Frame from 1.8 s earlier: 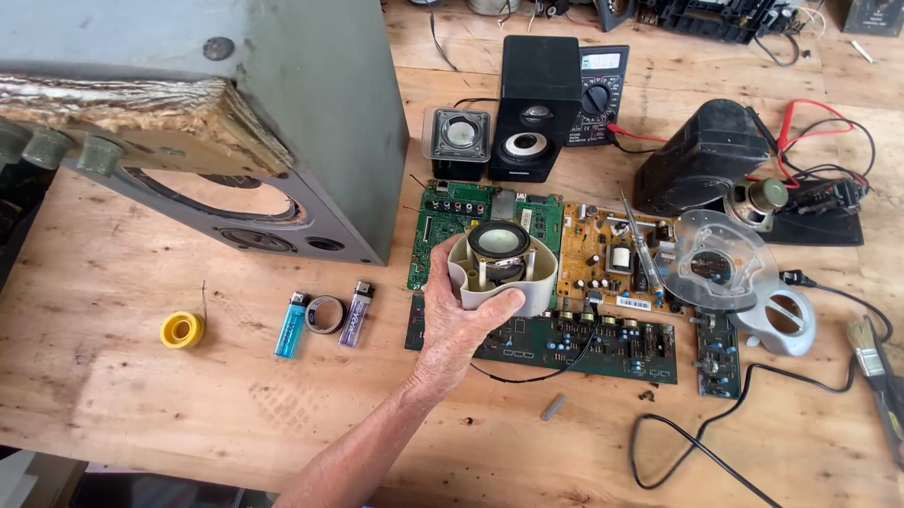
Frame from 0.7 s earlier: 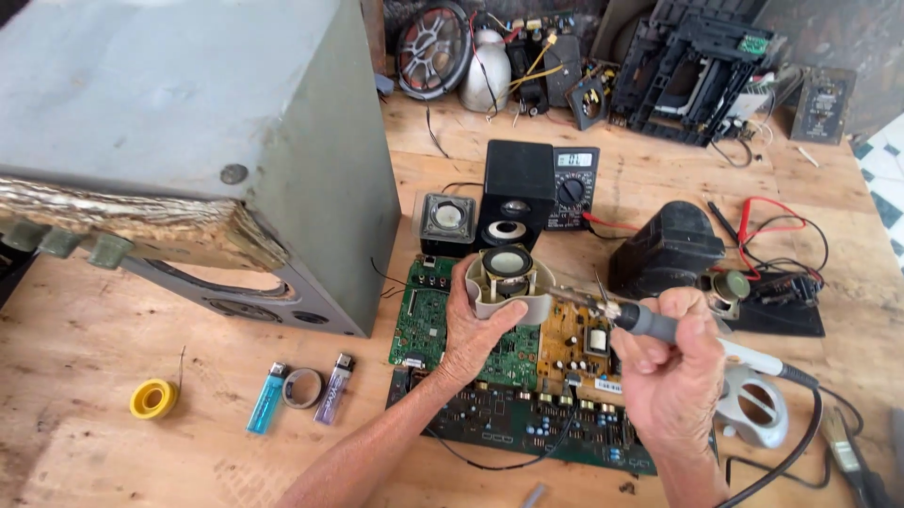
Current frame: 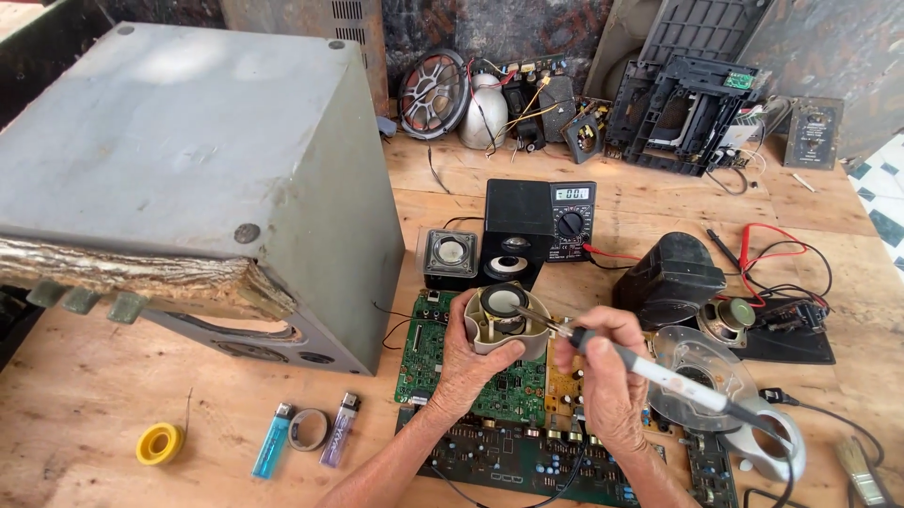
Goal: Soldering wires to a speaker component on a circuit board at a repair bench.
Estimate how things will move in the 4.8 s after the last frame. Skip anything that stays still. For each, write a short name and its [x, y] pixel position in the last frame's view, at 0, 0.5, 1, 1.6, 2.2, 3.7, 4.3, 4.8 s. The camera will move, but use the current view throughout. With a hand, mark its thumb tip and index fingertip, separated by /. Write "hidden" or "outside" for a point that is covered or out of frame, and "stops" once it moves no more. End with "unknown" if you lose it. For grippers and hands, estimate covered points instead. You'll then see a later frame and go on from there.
white and gray soldering iron: [636, 363] [642, 354] [636, 357] [632, 368] [621, 371] [590, 408] [582, 412] [579, 414]
right hand: [595, 337]/[581, 329] [586, 331]/[573, 334] [572, 336]/[565, 322] [565, 341]/[564, 339] [559, 343]/[555, 341] [541, 367]/[532, 356] [537, 368]/[533, 355] [534, 369]/[530, 355]

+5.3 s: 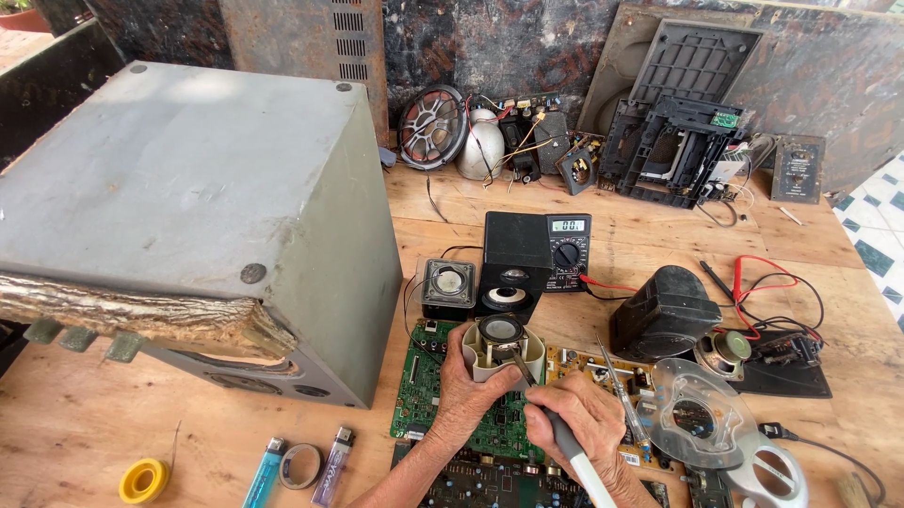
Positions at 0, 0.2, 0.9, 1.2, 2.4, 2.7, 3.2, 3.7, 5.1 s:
white and gray soldering iron: [576, 456] [575, 458] [576, 457] [562, 466] [587, 450] [590, 447] [593, 442] [596, 443] [583, 438]
right hand: [528, 407]/[528, 393] [526, 408]/[528, 392] [526, 407]/[528, 395] [515, 409]/[521, 398] [537, 400]/[535, 390] [539, 399]/[536, 386] [543, 392]/[538, 382] [547, 393]/[544, 383] [535, 386]/[537, 385]

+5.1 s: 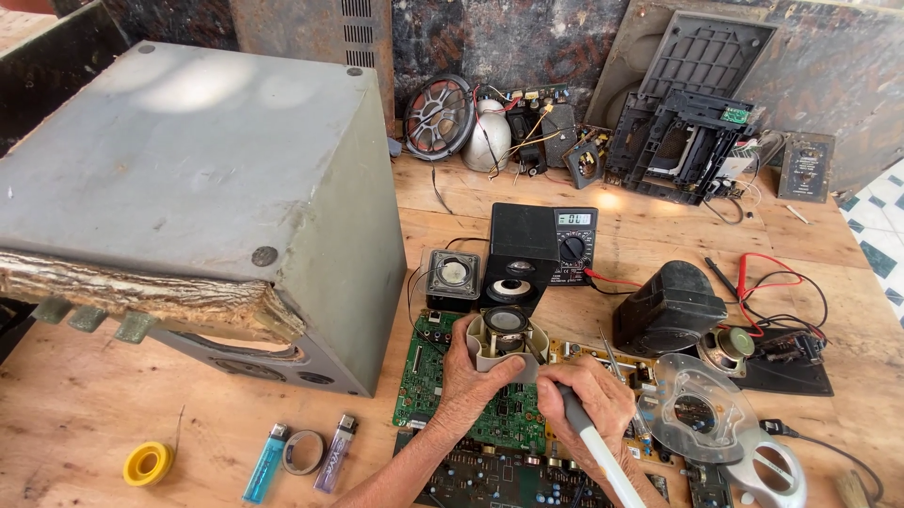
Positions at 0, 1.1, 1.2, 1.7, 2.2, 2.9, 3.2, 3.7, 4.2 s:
white and gray soldering iron: [588, 430] [589, 441] [590, 442] [589, 436] [619, 411] [632, 392] [644, 375] [636, 362] [661, 399]
right hand: [540, 378]/[542, 377] [542, 385]/[543, 382] [543, 388]/[543, 386] [543, 383]/[540, 383] [569, 362]/[561, 371] [585, 351]/[571, 366] [594, 341]/[582, 354] [577, 345]/[568, 330] [623, 375]/[604, 357]

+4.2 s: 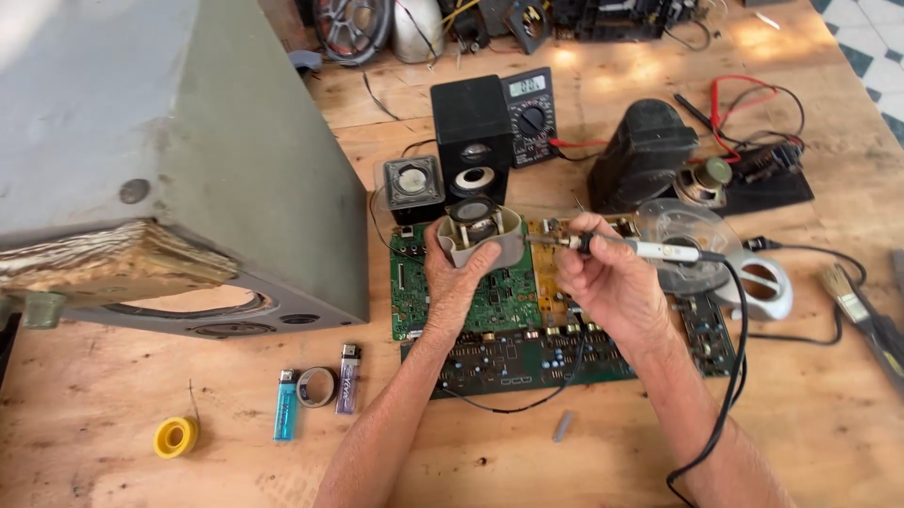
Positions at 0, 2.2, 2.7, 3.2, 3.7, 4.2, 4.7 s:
white and gray soldering iron: [636, 248] hidden hidden hidden [799, 154] [651, 209] [603, 228]
left hand: [504, 244]/[457, 219] [484, 242]/[452, 221] [490, 243]/[456, 221] [480, 250]/[446, 220] [488, 250]/[450, 221] [494, 246]/[451, 220] [496, 249]/[450, 222]

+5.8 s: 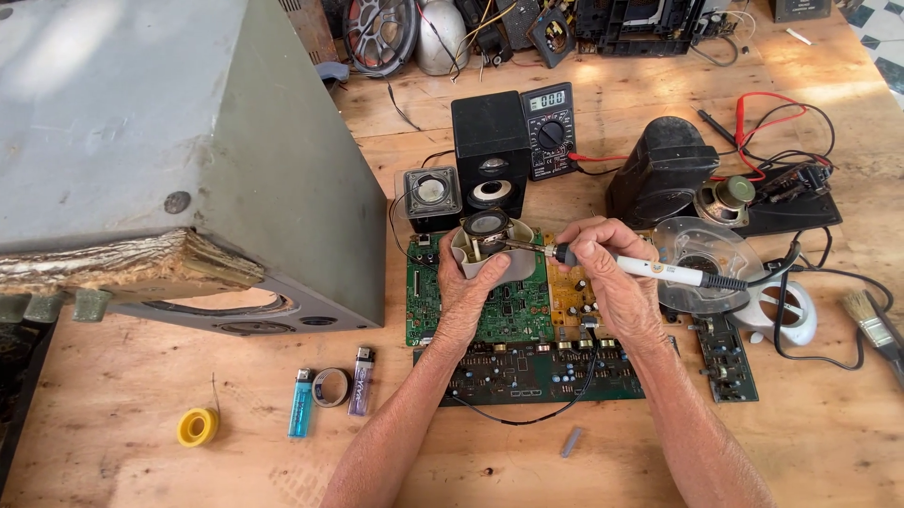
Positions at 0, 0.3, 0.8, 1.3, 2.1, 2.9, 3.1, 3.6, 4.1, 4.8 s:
small speaker in beige plastic housing: [492, 246] [491, 246] [492, 247] [494, 247] [494, 245] [501, 247] [497, 246] [510, 254] stops
white and gray soldering iron: [610, 261] [617, 262] [607, 263] [604, 264] [591, 268] [608, 263] [642, 259] [581, 222] [559, 232] [569, 224]
left hand: [510, 254]/[471, 227] [510, 254]/[470, 227] [518, 259]/[473, 227] [514, 258]/[471, 226] [515, 260]/[471, 226] [527, 263]/[475, 209] [526, 264]/[471, 210] [537, 279]/[485, 214] stops
right hand: [581, 240]/[576, 251] [594, 233]/[581, 251] [580, 235]/[571, 251] [579, 233]/[568, 250] [563, 238]/[556, 253] [589, 229]/[577, 250] [642, 222]/[617, 246] [558, 233]/[561, 207] [522, 265]/[519, 222] [519, 256]/[516, 219]

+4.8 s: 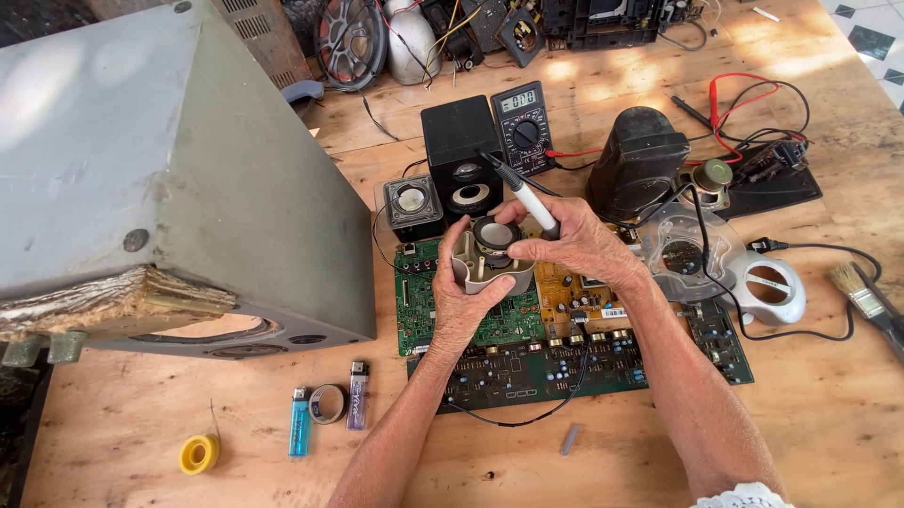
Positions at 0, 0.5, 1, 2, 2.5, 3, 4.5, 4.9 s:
white and gray soldering iron: [545, 222] [548, 230] [545, 232] [665, 205] [874, 215] hidden [588, 263] [578, 287]
right hand: [499, 258]/[494, 221] [510, 268]/[501, 236] [507, 265]/[499, 233] [701, 184]/[624, 167] [894, 170]/[885, 184] unknown

